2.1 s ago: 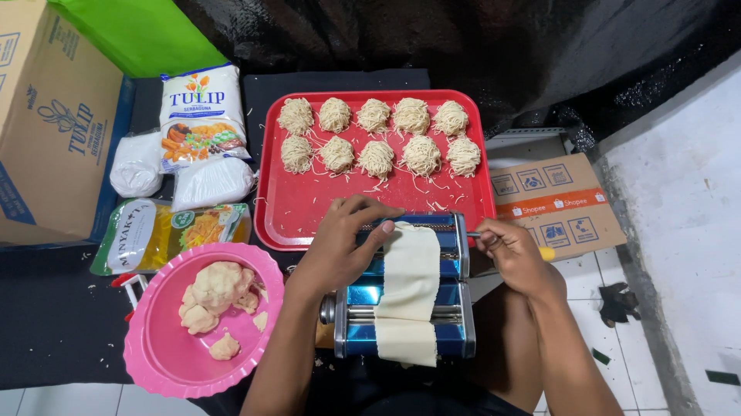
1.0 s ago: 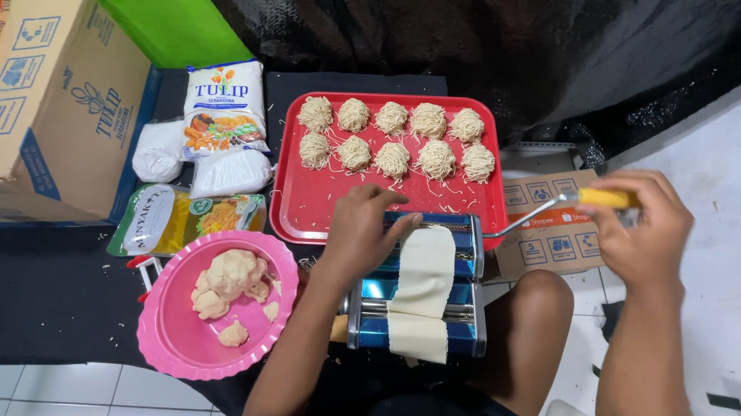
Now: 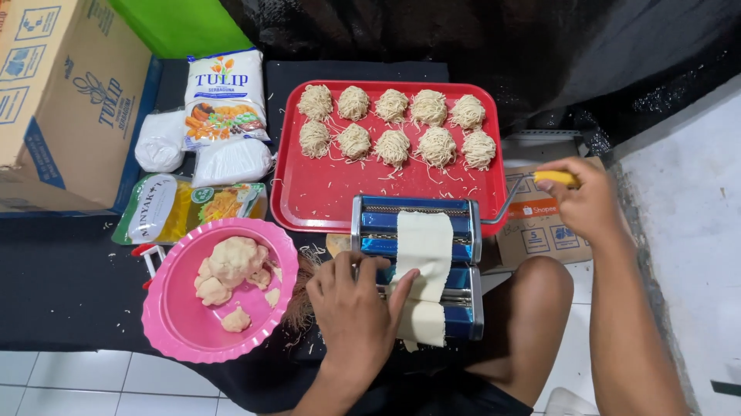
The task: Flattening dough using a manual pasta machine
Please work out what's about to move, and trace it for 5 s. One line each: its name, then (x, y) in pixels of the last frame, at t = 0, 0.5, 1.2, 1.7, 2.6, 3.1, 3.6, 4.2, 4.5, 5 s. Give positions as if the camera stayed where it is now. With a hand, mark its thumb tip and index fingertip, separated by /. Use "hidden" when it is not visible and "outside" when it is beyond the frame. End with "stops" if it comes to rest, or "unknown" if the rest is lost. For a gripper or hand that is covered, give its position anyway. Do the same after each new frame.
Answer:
flat dough sheet: (421, 275) (421, 277) (412, 273) (418, 274) (417, 276) (418, 283) (415, 294) stops
pasta machine crank with yellow handle: (553, 178) (576, 295) (524, 219) (576, 169) (547, 169) (596, 230) (546, 285) (527, 227) (593, 279) (528, 260)
left hand: (414, 272)/(382, 265) (409, 272)/(399, 270) (406, 233)/(396, 213) (394, 240)/(398, 226) (390, 248)/(399, 232) (420, 367)/(427, 331) (407, 369)/(414, 310) (413, 379)/(429, 333) (415, 393)/(438, 373) (413, 394)/(434, 340)
right hand: (540, 184)/(540, 171) (562, 309)/(557, 288) (517, 225)/(508, 218) (564, 173)/(555, 159) (539, 173)/(529, 162) (596, 239)/(587, 224) (538, 291)/(521, 281) (521, 233)/(516, 232) (588, 286)/(579, 273) (517, 263)/(519, 276)

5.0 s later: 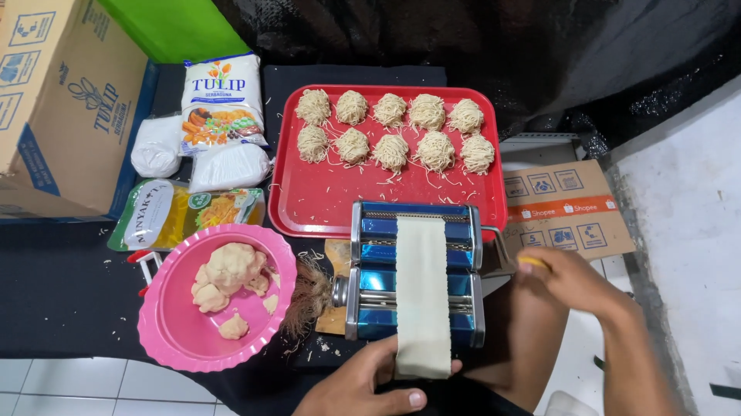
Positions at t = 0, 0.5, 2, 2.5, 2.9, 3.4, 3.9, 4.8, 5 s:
flat dough sheet: (423, 297) (428, 308) (451, 178) (443, 224) (421, 303) (423, 292) (427, 307) (404, 297) (417, 291)
pasta machine crank with yellow handle: (533, 262) (549, 176) (539, 191) (560, 158) (569, 297) (531, 197) (610, 228) (599, 181) (542, 194)
left hand: (418, 403)/(439, 346) (425, 385)/(450, 325) (446, 151)/(493, 149) (443, 204)/(477, 206) (415, 337)/(447, 361) (427, 344)/(448, 349) (438, 379)/(460, 345) (403, 360)/(399, 354) (418, 354)/(380, 355)
right hand: (522, 266)/(524, 279) (538, 181)/(531, 170) (528, 194)/(527, 200) (547, 169)/(542, 159) (562, 303)/(550, 298) (524, 207)/(515, 204) (599, 240)/(595, 221) (588, 188)/(582, 174) (535, 201)/(524, 197)

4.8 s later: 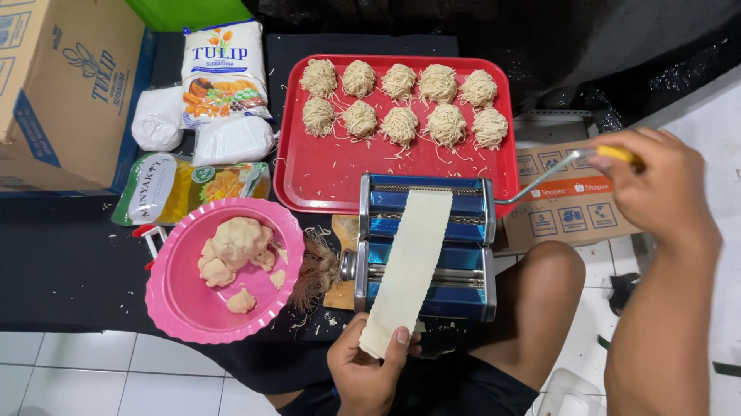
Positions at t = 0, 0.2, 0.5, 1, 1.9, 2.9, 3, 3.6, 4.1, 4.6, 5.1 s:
flat dough sheet: (409, 270) (424, 269) (424, 263) (432, 266) (427, 243) (426, 232) (424, 227) (434, 260) (405, 208) stops
pasta machine crank with yellow handle: (614, 154) (552, 169) (572, 269) (551, 161) (542, 182) (542, 188) (541, 237) (558, 151) (627, 174) (625, 243) (580, 273)
left hand: (407, 333)/(403, 326) (422, 327)/(383, 327) (421, 333)/(402, 315) (433, 343)/(416, 312) (412, 307)/(414, 295) (401, 291)/(386, 279) (409, 284)/(384, 267) (431, 357)/(433, 341) (365, 272)/(349, 249) (366, 251)/(355, 213) (364, 251)/(355, 211)
right hand: (602, 161)/(596, 146) (544, 176)/(532, 172) (568, 279)/(551, 261) (544, 171)/(533, 160) (538, 191)/(526, 193) (529, 195)/(525, 192) (531, 243)/(524, 238) (544, 156)/(542, 151) (607, 181)/(607, 158) (610, 258)/(592, 234) (566, 276)/(568, 294)

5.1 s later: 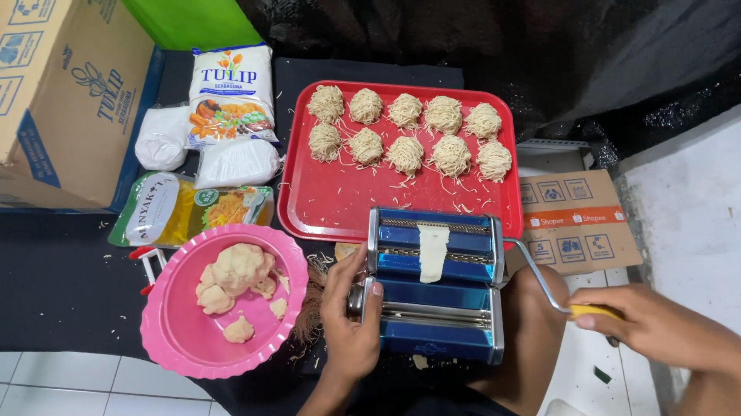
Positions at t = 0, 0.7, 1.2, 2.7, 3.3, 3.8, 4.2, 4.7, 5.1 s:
pasta machine crank with yellow handle: (593, 312) (644, 282) (597, 310) hidden hidden hidden hidden (553, 259) (553, 259)
nest of cut noodles: hidden hidden hidden hidden (359, 152) (322, 179) (312, 180) (308, 187) (308, 187)
left hand: (377, 288)/(369, 246) (377, 289)/(369, 249) (376, 290)/(368, 250) (425, 221)/(423, 222) (355, 167)/(356, 136) (321, 199)/(309, 172) (301, 194)/(296, 163) (216, 317)/(201, 313) (224, 307)/(210, 296)
right hand: (579, 314)/(580, 333) (630, 297)/(611, 272) (593, 315)/(579, 324) (445, 214)/(440, 220) (351, 130)/(363, 146) (315, 161)/(317, 156) (321, 174)/(317, 161) (423, 336)/(412, 305) (423, 334)/(420, 314)

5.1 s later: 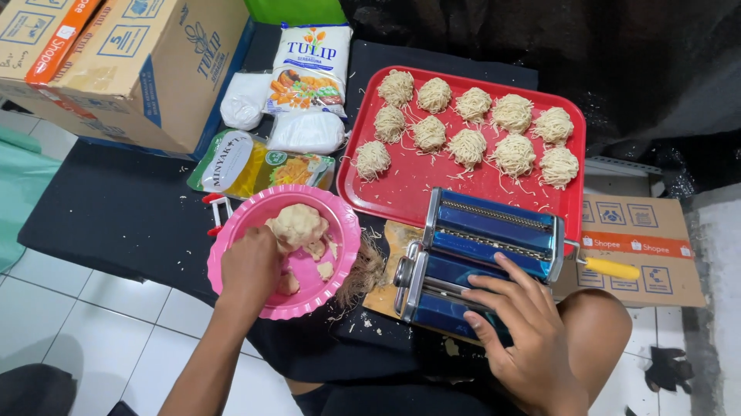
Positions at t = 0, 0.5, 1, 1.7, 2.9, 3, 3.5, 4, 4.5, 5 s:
small lump of dough: hidden hidden hidden (287, 256) (263, 251) (274, 251) (281, 245) (287, 251) (258, 249) (314, 287)
left hand: (274, 261)/(264, 248) (280, 263)/(270, 225) (274, 251)/(271, 240) (286, 266)/(285, 232) (225, 217)/(245, 247) (244, 213)/(263, 240) (308, 234)/(296, 240) (296, 240)/(293, 235) (230, 213)/(254, 202) (324, 292)/(267, 248)
right hand: (466, 315)/(466, 297) (467, 317)/(467, 302) (467, 319)/(466, 303) (468, 317)/(468, 305) (449, 320)/(447, 304) (391, 349)/(385, 331) (289, 269)/(302, 244) (302, 261)/(306, 253) (293, 277)/(294, 232) (317, 250)/(300, 270)

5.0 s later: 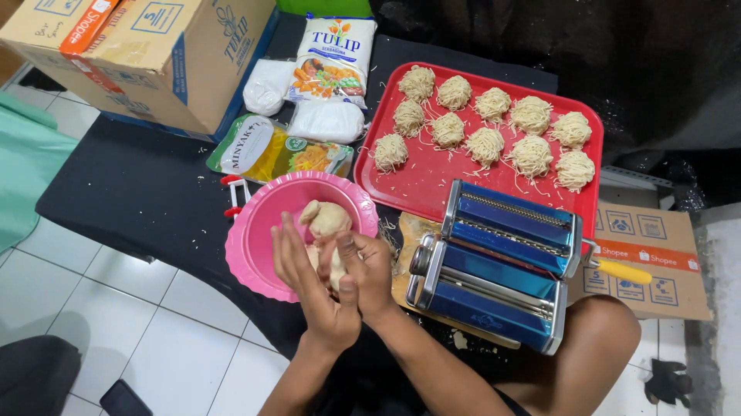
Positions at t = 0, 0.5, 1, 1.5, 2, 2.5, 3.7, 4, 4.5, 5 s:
small lump of dough: (338, 268) (334, 305) (387, 300) (466, 347) (441, 367) (409, 332) (411, 327) (398, 340) hidden hidden
left hand: (347, 275)/(293, 229) (374, 291)/(367, 286) (344, 265)/(372, 245) (450, 375)/(464, 283) (327, 273)/(303, 254) (320, 278)/(312, 225) (394, 335)/(372, 278) (458, 335)/(444, 312) (463, 334)/(459, 233) (555, 377)/(552, 351)
right hand: (340, 234)/(320, 254) (404, 239)/(326, 214) (365, 303)/(378, 238) (502, 346)/(440, 352) (412, 356)/(424, 379) (380, 330)/(371, 314) (405, 277)/(413, 320) (476, 279)/(395, 227) (442, 345)/(442, 296) (622, 356)/(532, 244)

